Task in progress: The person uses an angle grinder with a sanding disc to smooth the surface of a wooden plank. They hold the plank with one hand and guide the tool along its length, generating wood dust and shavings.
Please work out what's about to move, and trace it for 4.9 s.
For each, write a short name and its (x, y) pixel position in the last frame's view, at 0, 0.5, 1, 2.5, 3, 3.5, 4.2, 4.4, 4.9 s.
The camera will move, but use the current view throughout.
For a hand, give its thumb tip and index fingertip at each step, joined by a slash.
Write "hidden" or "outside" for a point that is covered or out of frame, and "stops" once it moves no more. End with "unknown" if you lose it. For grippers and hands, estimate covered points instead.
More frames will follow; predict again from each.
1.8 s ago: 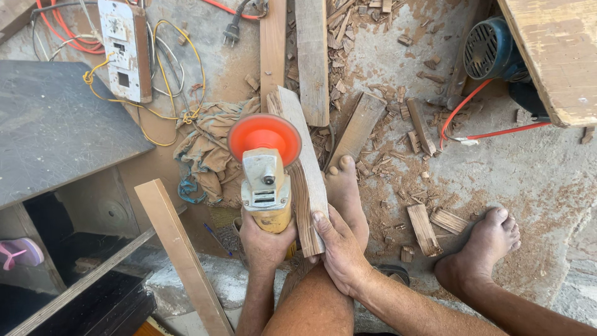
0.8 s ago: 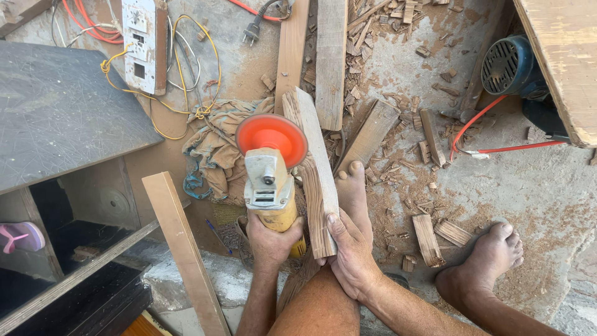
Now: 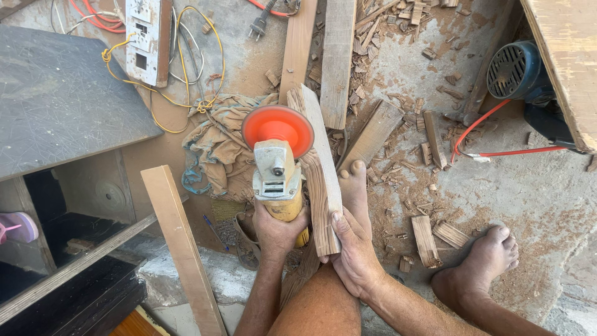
yellow angle grinder with orange disc: (277, 173) (278, 171) (281, 172) (279, 171) (281, 167) (282, 166) (288, 173) (289, 164) (285, 166)
left hand: (307, 209)/(274, 189) (308, 207)/(276, 188) (309, 206)/(278, 186) (303, 216)/(273, 187) (305, 213)/(274, 186) (305, 211)/(275, 185) (309, 217)/(282, 189) (310, 206)/(279, 177) (306, 211)/(277, 184)

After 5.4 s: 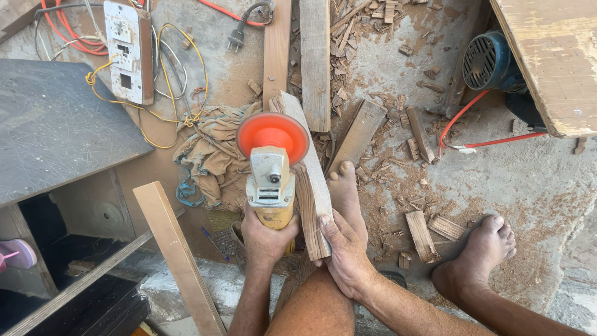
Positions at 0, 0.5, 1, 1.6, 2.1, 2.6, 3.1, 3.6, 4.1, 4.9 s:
yellow angle grinder with orange disc: (271, 178) (269, 176) (272, 177) (267, 181) (271, 184) (273, 185) (272, 182) (272, 185) (233, 201) (233, 201)
left hand: (297, 215)/(265, 193) (296, 209)/(262, 191) (297, 209)/(262, 189) (298, 214)/(264, 195) (302, 215)/(268, 196) (305, 216)/(269, 196) (302, 215)/(270, 197) (299, 220)/(268, 199) (274, 236)/(245, 213) (261, 235)/(239, 206)
right hand: (327, 213)/(310, 209) (327, 213)/(310, 209) (326, 212)/(309, 209) (330, 214)/(318, 199) (326, 215)/(348, 176) (327, 215)/(346, 176) (327, 213)/(347, 175) (331, 214)/(340, 183) (331, 226)/(341, 203) (334, 195)/(353, 176)

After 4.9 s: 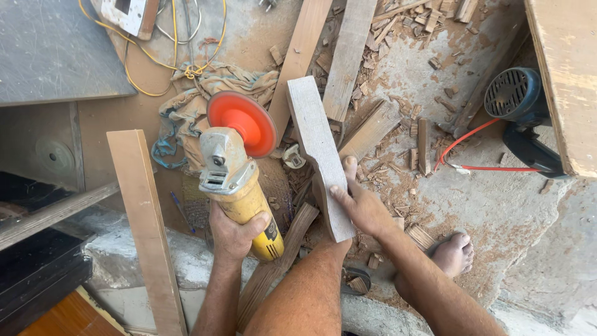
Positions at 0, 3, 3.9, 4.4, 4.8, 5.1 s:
yellow angle grinder with orange disc: (237, 174) (306, 132) (310, 130) (308, 127) (304, 126) (296, 130)
shaped wooden plank: (320, 157) hidden (457, 31) (467, 31) (471, 30) (463, 34)
left hand: (264, 216)/(241, 181) (309, 163)/(311, 129) (315, 161)/(313, 128) (316, 155)/(311, 124) (314, 154)/(308, 122) (310, 155)/(304, 126)

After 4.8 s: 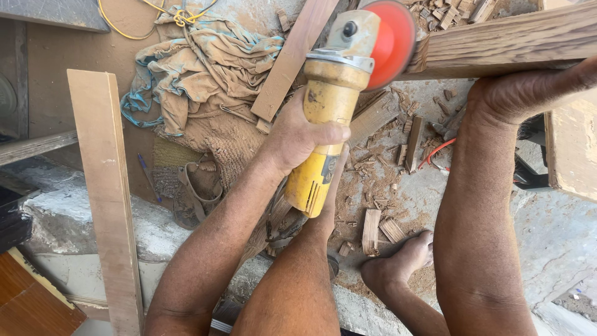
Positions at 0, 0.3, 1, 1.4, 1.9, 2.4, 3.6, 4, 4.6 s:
yellow angle grinder with orange disc: (334, 101) (323, 104) (332, 109) (334, 109) (329, 105) (327, 104) (331, 105) (329, 100) (321, 100)
shaped wooden plank: (499, 44) (492, 45) (492, 45) (494, 46) (495, 44) (489, 47) (478, 55) stops
left hand: (342, 132)/(335, 99) (336, 133)/(329, 102) (342, 142)/(331, 107) (341, 141)/(332, 107) (338, 139)/(327, 105) (338, 135)/(326, 102) stops
right hand: (584, 79)/(594, 13) (588, 81)/(593, 11) (581, 66)/outside (577, 57)/(573, 27) (569, 58)/(588, 20) (580, 68)/(596, 22) (557, 57)/(593, 29) unknown

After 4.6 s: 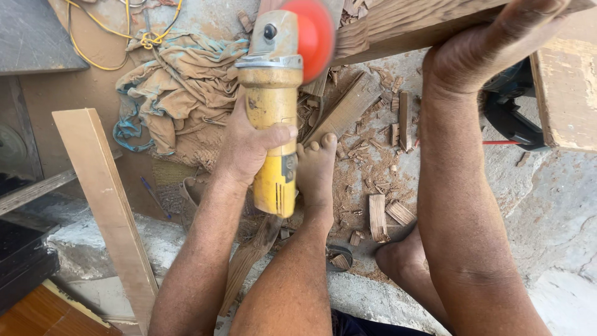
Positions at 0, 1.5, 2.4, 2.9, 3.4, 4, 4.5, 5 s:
yellow angle grinder with orange disc: (276, 100) (294, 110) (266, 94) (258, 94) (260, 99) (261, 101) (261, 99) (257, 104)
shaped wooden plank: (434, 21) (454, 15) (435, 20) (427, 21) (435, 20) (433, 21) (433, 24) (424, 29)
left hand: (290, 130)/(281, 98) (306, 140)/(298, 105) (286, 127)/(264, 89) (280, 125)/(260, 95) (284, 125)/(264, 90) (279, 125)/(258, 87) (282, 128)/(257, 91) (279, 123)/(262, 95)
right hand: (534, 16)/outside (539, 25)/outside (536, 22)/outside (531, 24)/outside (538, 37)/outside (539, 48)/outside (540, 47)/outside (540, 35)/outside

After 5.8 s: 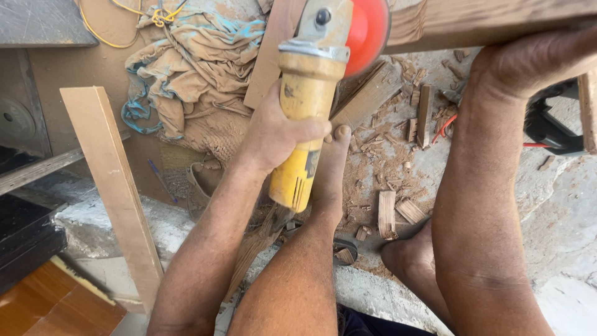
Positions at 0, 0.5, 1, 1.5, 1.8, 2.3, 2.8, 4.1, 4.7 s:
yellow angle grinder with orange disc: (312, 91) (265, 83) (278, 87) (273, 85) (285, 86) (287, 87) (295, 87) (290, 85) (289, 83)
left hand: (324, 126)/(313, 92) (278, 106)/(269, 76) (293, 113)/(284, 84) (286, 114)/(275, 84) (304, 113)/(292, 81) (303, 112)/(292, 83) (309, 114)/(300, 87) (303, 112)/(289, 81) (302, 114)/(291, 86)

